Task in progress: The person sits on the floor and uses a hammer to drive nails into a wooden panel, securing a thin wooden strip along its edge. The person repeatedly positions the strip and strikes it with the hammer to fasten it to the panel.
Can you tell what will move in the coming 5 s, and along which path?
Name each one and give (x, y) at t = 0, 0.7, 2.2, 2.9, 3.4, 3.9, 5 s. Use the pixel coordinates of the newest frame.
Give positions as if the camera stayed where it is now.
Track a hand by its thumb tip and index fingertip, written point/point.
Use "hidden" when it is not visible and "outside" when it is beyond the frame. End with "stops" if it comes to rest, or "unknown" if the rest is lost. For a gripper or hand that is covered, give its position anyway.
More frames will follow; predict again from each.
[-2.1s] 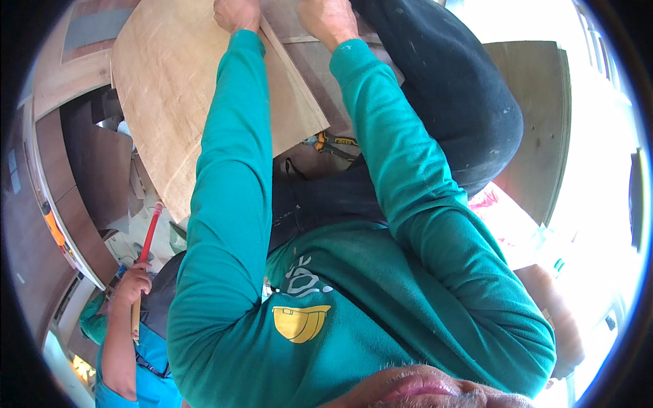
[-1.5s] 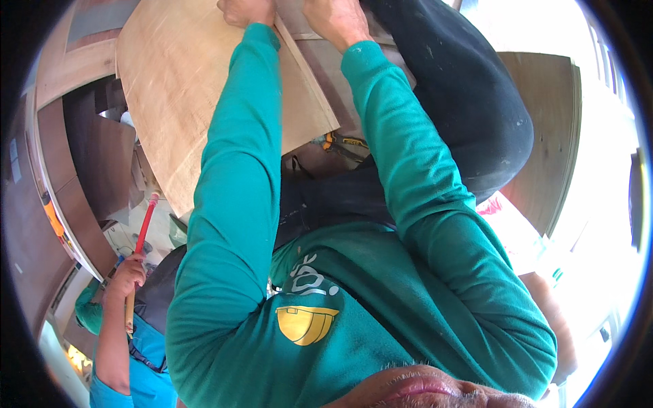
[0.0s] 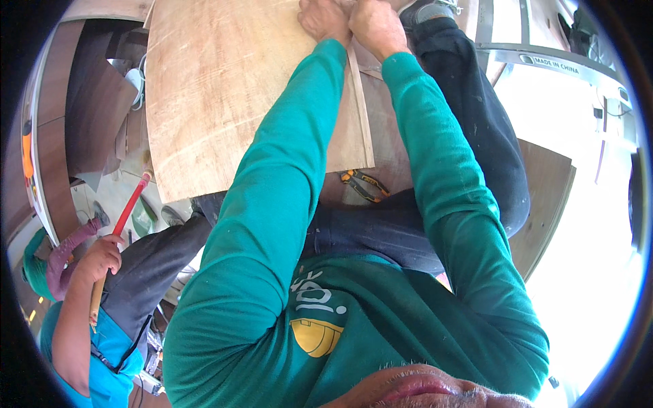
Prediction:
thin wooden edge strip: (357, 87) (359, 85) (361, 69) stops
right hand: (352, 2)/(363, 1) outside (359, 1)/outside (359, 3)/outside (356, 0)/outside (358, 0)/outside (359, 7)/outside

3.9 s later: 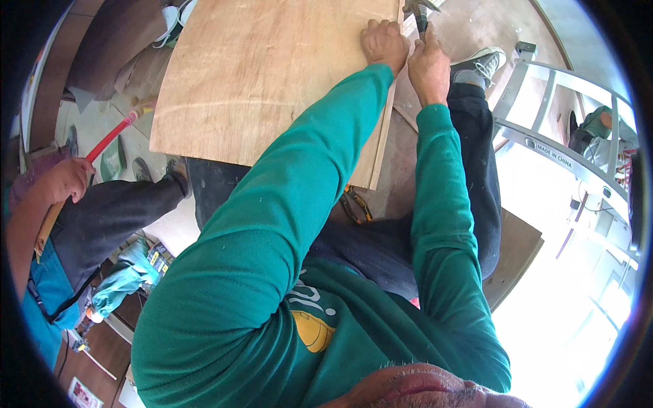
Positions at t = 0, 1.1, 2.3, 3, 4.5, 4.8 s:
claw hammer with wooden handle: (421, 21) (417, 28) (424, 27) (432, 29) (476, 105) (452, 137)
light plywood panel: (276, 69) (276, 71) (280, 63) (285, 56) (297, 31) (297, 52)
thin wooden edge strip: (391, 97) (391, 100) (386, 96) (386, 94) (385, 66) (387, 89)
left hand: (403, 38)/(396, 33) (404, 38)/(396, 32) (403, 39)/(393, 32) (403, 37)/(393, 33) (397, 40)/(383, 19) (387, 87)/(383, 67)
right hand: (419, 42)/(429, 26) (416, 47)/(424, 31) (415, 47)/(423, 31) (413, 49)/(421, 33) (426, 93)/(438, 90) (414, 115)/(421, 114)

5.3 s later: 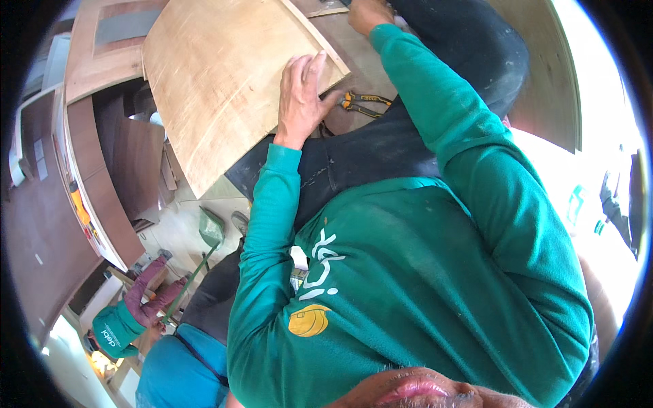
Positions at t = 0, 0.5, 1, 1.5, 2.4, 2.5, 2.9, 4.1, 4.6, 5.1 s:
light plywood panel: (227, 69) (242, 57) (234, 66) (228, 85) (224, 88) (223, 87) (221, 78) (221, 75) (221, 68) (223, 62)
thin wooden edge strip: (311, 29) (311, 29) (311, 29) (311, 29) (311, 29) (311, 29) (311, 29) (311, 29) (286, 10) (287, 8)
left hand: (332, 86)/(322, 52) (311, 89)/(317, 58) (322, 90)/(315, 56) (289, 85)/(283, 66) (286, 82)/(281, 62) (285, 79)/(280, 59) (295, 34)/(292, 22) (259, 34)/(260, 32) (270, 26)/(273, 23) (277, 15)/(278, 12)
right hand: (360, 10)/(361, 1) (340, 37)/(336, 34) (331, 67)/(320, 60) (328, 75)/(315, 65) (331, 70)/(325, 59) (335, 56)/(329, 47) (320, 9)/(319, 5) (345, 21)/(362, 20) (328, 44)/(333, 50) (324, 47)/(327, 49)

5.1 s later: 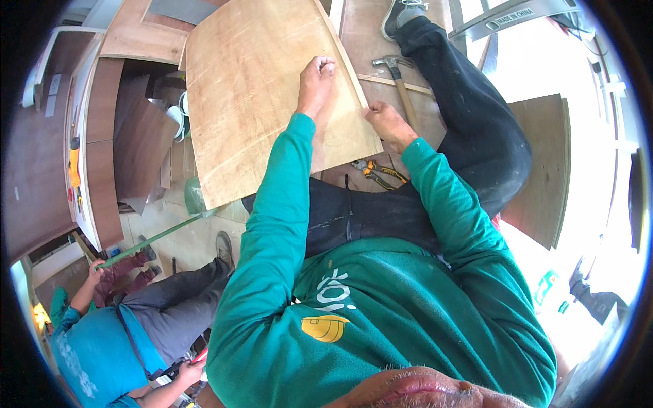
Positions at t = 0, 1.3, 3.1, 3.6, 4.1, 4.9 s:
light plywood panel: (267, 90) (267, 98) (256, 73) (252, 79) (257, 79) (257, 63)
thin wooden edge strip: (350, 67) (359, 91) (344, 50) (347, 61) (352, 69) (345, 63)
left hand: (331, 64)/(332, 61) (337, 44)/(337, 42) (335, 33)/(336, 32) (333, 36)/(333, 35) (333, 30)/(332, 28) (329, 35)/(328, 33)
right hand: (363, 111)/(363, 112) (402, 96)/(422, 90) (358, 90)/(363, 97) (360, 87)/(358, 93) (357, 90)/(355, 94) (351, 90)/(351, 93)

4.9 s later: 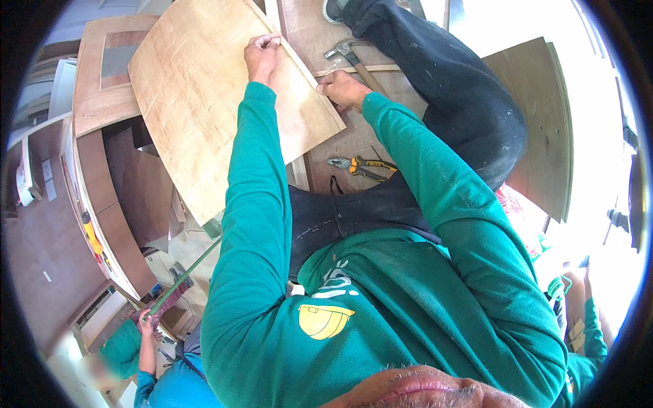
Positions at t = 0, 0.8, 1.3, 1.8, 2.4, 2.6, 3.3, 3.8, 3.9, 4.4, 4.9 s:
claw hammer with wooden handle: (363, 73) (363, 73) (363, 73) (363, 73) (363, 73) (349, 66) (282, 39) (278, 36) (272, 37) (273, 37) (298, 32)
light plywood panel: (216, 94) (217, 94) (219, 105) (222, 108) (222, 108) (223, 109) (226, 110) (226, 112) (226, 114) (227, 111) (226, 107)
thin wooden edge strip: (300, 64) (300, 64) (309, 73) (312, 73) (313, 74) stops
left hand: (278, 39)/(276, 37) (280, 40)/(277, 38) (284, 40)/(281, 39) (284, 41)/(283, 39) (286, 38)/(284, 37) (285, 40)/(283, 38) (286, 40)/(284, 37) (284, 41)/(283, 37) (283, 41)/(282, 37) (286, 40)/(283, 37) (289, 46)/(282, 45)
right hand: (316, 89)/(318, 90) (316, 89)/(318, 90) (318, 88)/(321, 89) (321, 89)/(327, 92) (322, 86)/(329, 89) (344, 61)/(358, 55) (315, 39)/(307, 18) (311, 37)/(302, 18) (308, 35)/(299, 17) (307, 37)/(298, 17) (325, 38)/(326, 20)

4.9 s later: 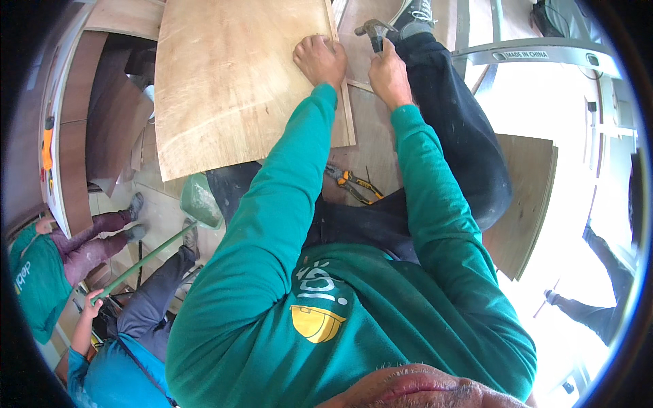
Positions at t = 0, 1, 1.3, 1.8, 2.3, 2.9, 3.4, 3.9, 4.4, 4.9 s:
claw hammer with wooden handle: (377, 43) (346, 38) (352, 29) (375, 45) (366, 40) (342, 30) (346, 31) (345, 31) (344, 31) (340, 30)
thin wooden edge strip: (344, 84) (347, 95) (347, 93) (334, 89) (337, 95) (343, 94) (344, 94) (344, 93) (345, 95) (346, 99)
right hand: (376, 56)/(384, 42) (350, 52)/(356, 29) (351, 46)/(364, 18) (371, 61)/(379, 41) (365, 59)/(369, 36) (348, 47)/(355, 24) stops

